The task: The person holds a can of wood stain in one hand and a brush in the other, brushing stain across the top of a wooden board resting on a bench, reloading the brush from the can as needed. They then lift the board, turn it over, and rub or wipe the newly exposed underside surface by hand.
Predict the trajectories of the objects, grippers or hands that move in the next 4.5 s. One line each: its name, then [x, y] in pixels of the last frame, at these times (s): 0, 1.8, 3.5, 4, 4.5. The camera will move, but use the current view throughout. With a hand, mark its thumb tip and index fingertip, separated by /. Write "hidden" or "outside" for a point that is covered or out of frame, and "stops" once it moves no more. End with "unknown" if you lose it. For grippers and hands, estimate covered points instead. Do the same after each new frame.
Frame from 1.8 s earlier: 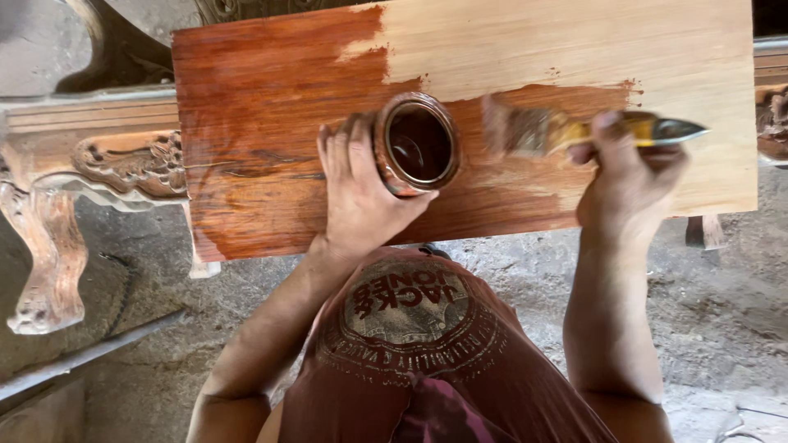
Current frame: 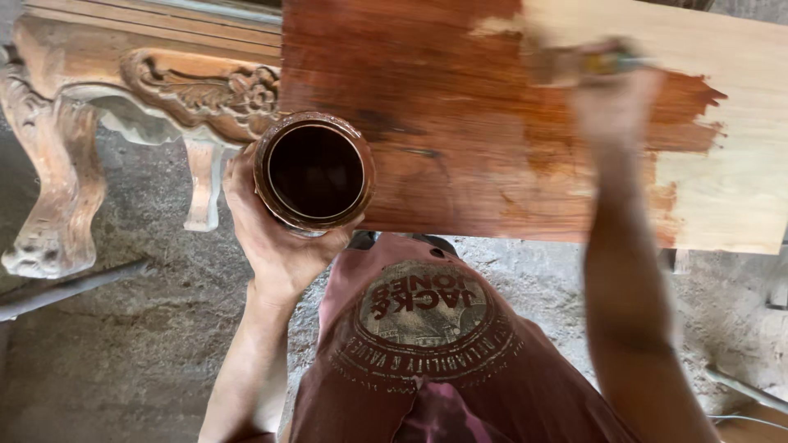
open can of wood stain: [314, 174] [429, 174] [531, 191] [546, 193] [576, 189]
paintbrush with yellow handle: [585, 63] [698, 5] hidden hidden hidden
left hand: [360, 212]/[255, 152] [466, 216]/[386, 157] [544, 231]/[512, 168] [558, 230]/[526, 173] [575, 225]/[564, 163]
right hand: [648, 49]/[615, 50] outside outside unknown

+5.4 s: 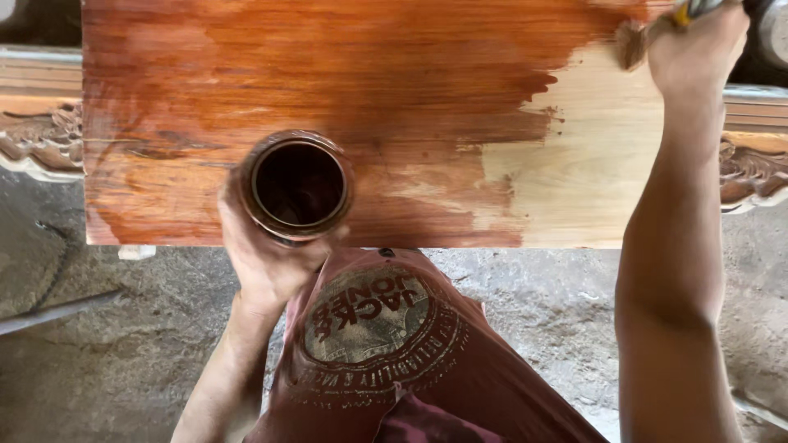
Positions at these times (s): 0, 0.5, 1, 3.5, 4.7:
open can of wood stain: [297, 186] [193, 188] [127, 202] [121, 212] [445, 204]
paintbrush with yellow handle: [671, 22] [639, 134] [564, 192] [589, 252] [517, 222]
left hand: [340, 224]/[245, 164] [265, 220]/[144, 182] [197, 240]/[69, 198] [174, 261]/[69, 189] [453, 230]/[412, 167]
right hand: [647, 19]/[640, 23] [620, 124]/[614, 132] [558, 199]/[553, 198] [585, 236]/[573, 245] [492, 222]/[505, 213]

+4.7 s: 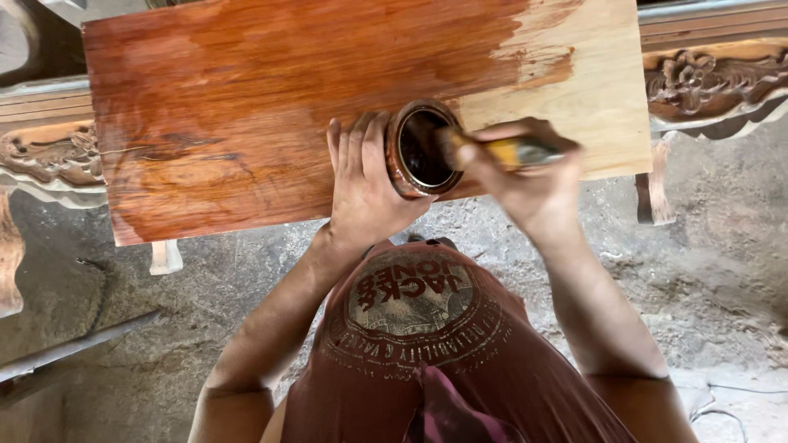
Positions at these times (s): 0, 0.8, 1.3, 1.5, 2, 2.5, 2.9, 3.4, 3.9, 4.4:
open can of wood stain: [424, 149] [377, 127] [309, 143] [299, 153] [308, 151] [327, 149] [328, 141] [323, 142] [308, 141] [309, 145]
paintbrush with yellow handle: [492, 151] [467, 154] [426, 126] [651, 69] [638, 40] [630, 23] [527, 11] outside outside outside
left hand: [439, 176]/[384, 114] [404, 175]/[338, 99] [349, 187]/[259, 121] [339, 195]/[248, 129] [346, 197]/[261, 126] [362, 194]/[280, 119] [359, 187]/[282, 110] [357, 184]/[279, 115] [349, 181]/[268, 119] [348, 185]/[265, 122]
right hand: [469, 156]/[480, 146] [466, 145]/[472, 151] [446, 141]/[456, 128] [622, 52]/[623, 67] [607, 29]/[610, 44] [613, 8]/[610, 19] [525, 2]/[533, 10] outside/[538, 6] outside outside

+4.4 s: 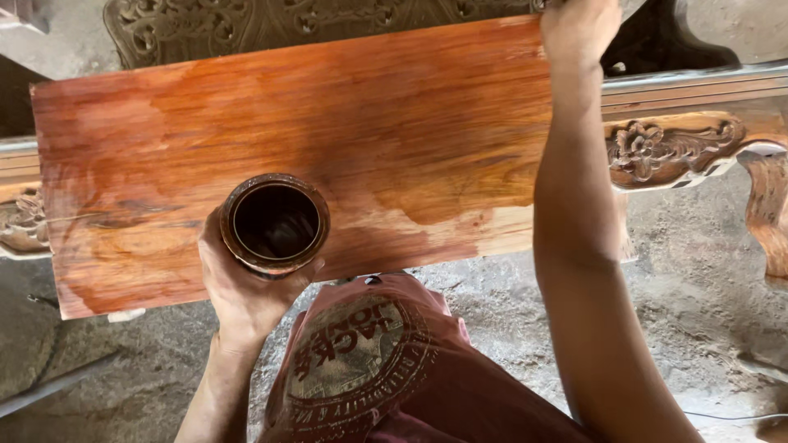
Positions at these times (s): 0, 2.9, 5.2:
open can of wood stain: [275, 224] [312, 226] [153, 282]
paintbrush with yellow handle: [550, 5] [609, 87] [363, 234]
left hand: [316, 259]/[227, 206] [352, 265]/[273, 211] [199, 318]/[110, 274]
right hand: [533, 2]/[532, 13] [607, 111]/[607, 116] [372, 237]/[376, 234]

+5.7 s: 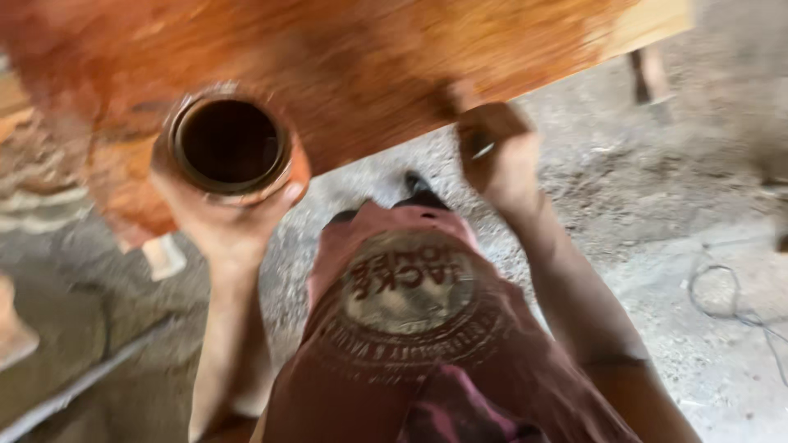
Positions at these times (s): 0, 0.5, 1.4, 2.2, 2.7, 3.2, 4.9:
open can of wood stain: [234, 148] [239, 111] [487, 47] [472, 28] [448, 28] [438, 31] [419, 36]
paintbrush with yellow handle: [469, 123] [622, 76] [552, 46] [643, 46] [603, 57] [558, 59] outside
left hand: [295, 184]/[175, 134] [312, 158]/[179, 98] [493, 80]/outside [485, 86]/outside [476, 90]/outside [468, 92]/outside [449, 96]/outside
right hand: [477, 121]/[474, 119] [634, 60]/[611, 64] [506, 50]/[530, 31] [639, 32]/[626, 40] [621, 51]/[606, 58] [616, 20]/[603, 30] outside

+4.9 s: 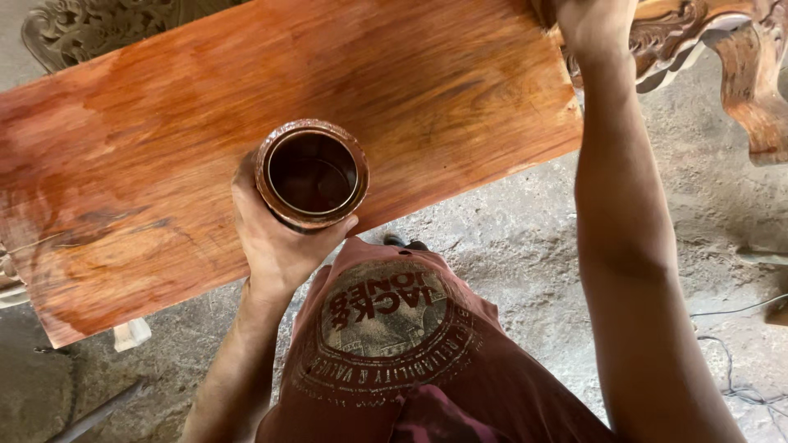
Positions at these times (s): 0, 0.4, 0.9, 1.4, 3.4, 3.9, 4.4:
open can of wood stain: [311, 174] [297, 169] [295, 155] [293, 158] outside outside outside
paintbrush with yellow handle: [545, 10] [583, 32] [518, 170] [569, 152] hidden outside outside
left hand: [350, 215]/[256, 151] [337, 208]/[243, 151] [340, 195]/[248, 143] [342, 199]/[249, 146] outside outside outside
right hand: [582, 7]/[583, 13] [602, 55]/[594, 69] [525, 156]/[520, 161] [539, 148]/[541, 151] unknown

